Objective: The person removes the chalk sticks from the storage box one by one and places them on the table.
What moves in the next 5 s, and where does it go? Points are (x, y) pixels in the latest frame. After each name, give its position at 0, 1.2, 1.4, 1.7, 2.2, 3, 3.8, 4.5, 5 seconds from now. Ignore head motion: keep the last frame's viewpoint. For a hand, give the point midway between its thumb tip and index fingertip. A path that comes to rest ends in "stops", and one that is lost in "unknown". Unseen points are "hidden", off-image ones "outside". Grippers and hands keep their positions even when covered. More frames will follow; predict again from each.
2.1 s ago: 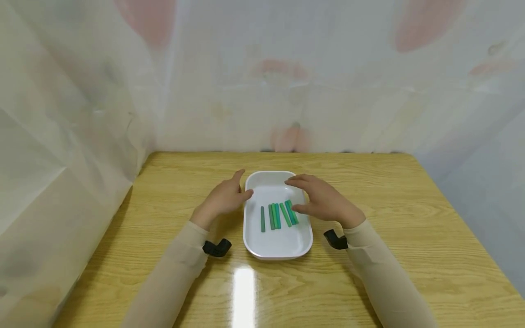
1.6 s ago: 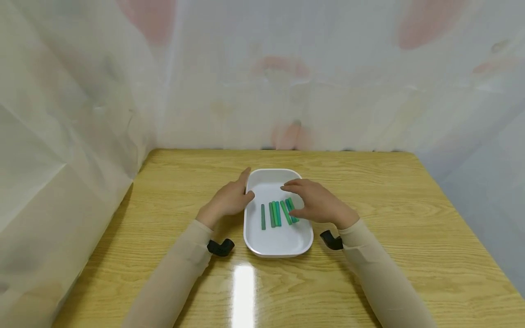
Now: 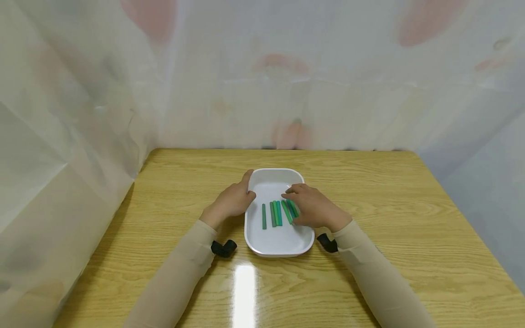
teal chalk stick: (291, 210) (290, 210) (290, 210) (290, 209) (289, 203) (292, 194) (300, 186) (307, 182) (311, 181)
right hand: (287, 210) (287, 212) (286, 213) (286, 212) (285, 205) (289, 195) (297, 186) (305, 182) (309, 181)

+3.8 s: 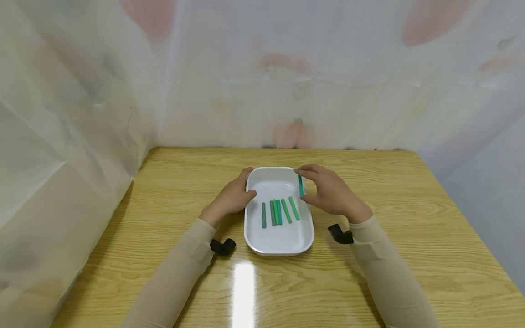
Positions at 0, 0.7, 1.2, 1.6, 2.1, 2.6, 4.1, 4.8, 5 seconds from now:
teal chalk stick: (301, 185) (308, 181) (312, 180) (314, 180) (316, 181) (318, 185) (317, 193) stops
right hand: (297, 185) (305, 181) (309, 180) (312, 180) (313, 182) (316, 183) (314, 193) stops

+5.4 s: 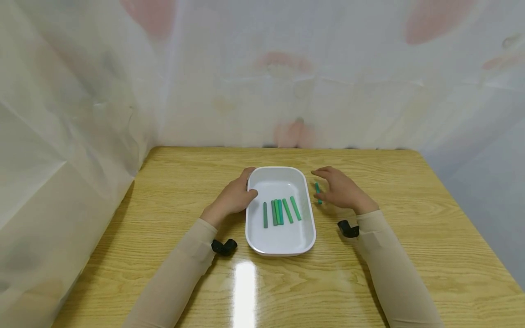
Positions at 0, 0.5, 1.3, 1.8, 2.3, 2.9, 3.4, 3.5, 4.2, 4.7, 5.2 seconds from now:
right hand: (313, 184) (308, 178) (295, 196) (291, 204) (289, 208) stops

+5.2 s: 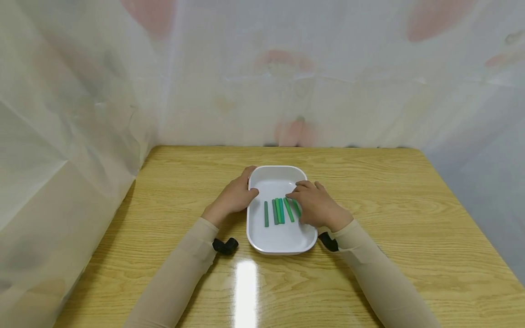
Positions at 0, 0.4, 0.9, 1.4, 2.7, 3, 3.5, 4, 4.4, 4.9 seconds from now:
light green chalk stick: (297, 209) (297, 208) (296, 208) (295, 205) (295, 196) (296, 193) (298, 189) (303, 185) (308, 183) (315, 179)
right hand: (293, 209) (293, 210) (292, 209) (291, 207) (291, 198) (292, 194) (294, 190) (300, 185) (306, 182) (312, 179)

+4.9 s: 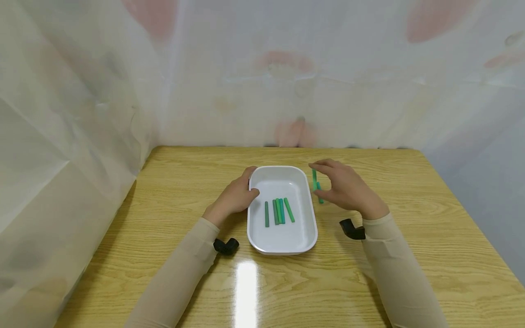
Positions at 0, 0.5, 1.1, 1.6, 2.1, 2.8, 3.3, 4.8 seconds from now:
light green chalk stick: (315, 179) (319, 179) (322, 180) (324, 182) (326, 185) (326, 188) stops
right hand: (312, 179) (318, 179) (320, 180) (323, 181) (324, 183) (323, 187) stops

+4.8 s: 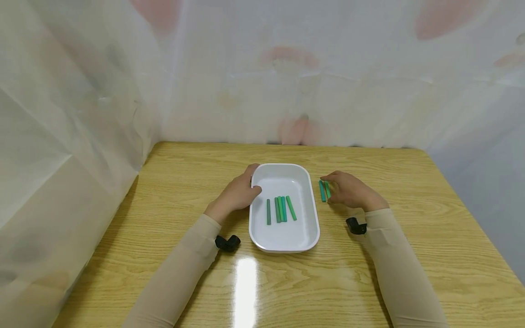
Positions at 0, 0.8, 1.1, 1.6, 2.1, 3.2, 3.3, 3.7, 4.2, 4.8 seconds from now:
right hand: (325, 189) (323, 188) (323, 187) (321, 186) (317, 182) (305, 187) (303, 188) (299, 192) (295, 195) (291, 201)

